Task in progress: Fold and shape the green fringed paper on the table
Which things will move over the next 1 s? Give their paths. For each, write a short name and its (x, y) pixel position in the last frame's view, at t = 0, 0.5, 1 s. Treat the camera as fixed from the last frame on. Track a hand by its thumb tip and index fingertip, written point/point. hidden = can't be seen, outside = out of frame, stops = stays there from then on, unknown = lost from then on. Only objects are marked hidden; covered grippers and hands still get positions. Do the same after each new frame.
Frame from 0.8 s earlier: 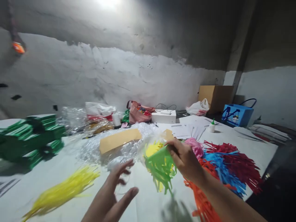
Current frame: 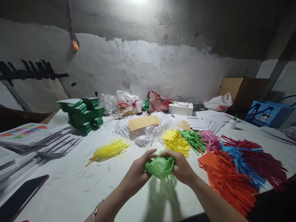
light green fringed paper sheet: (160, 168) (158, 179) (159, 174)
left hand: (151, 173)/(158, 152) (147, 191)/(156, 178) (128, 182)/(138, 176)
right hand: (168, 166)/(158, 160) (175, 169)/(165, 168) (177, 162)/(171, 163)

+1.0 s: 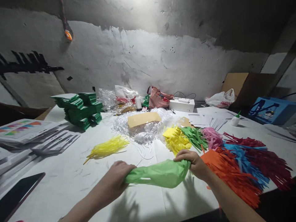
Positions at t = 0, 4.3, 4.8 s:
right hand: (179, 161)/(172, 162) (255, 205)/outside (210, 199)/(198, 173)

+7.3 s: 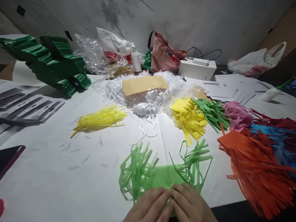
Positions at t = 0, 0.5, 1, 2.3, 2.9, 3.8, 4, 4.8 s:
right hand: (178, 201)/(170, 202) (193, 191)/(191, 169) (179, 178)/(175, 181) (179, 182)/(172, 182) (179, 165)/(180, 172) (174, 177)/(171, 182) (184, 177)/(178, 179) (172, 175)/(169, 180)

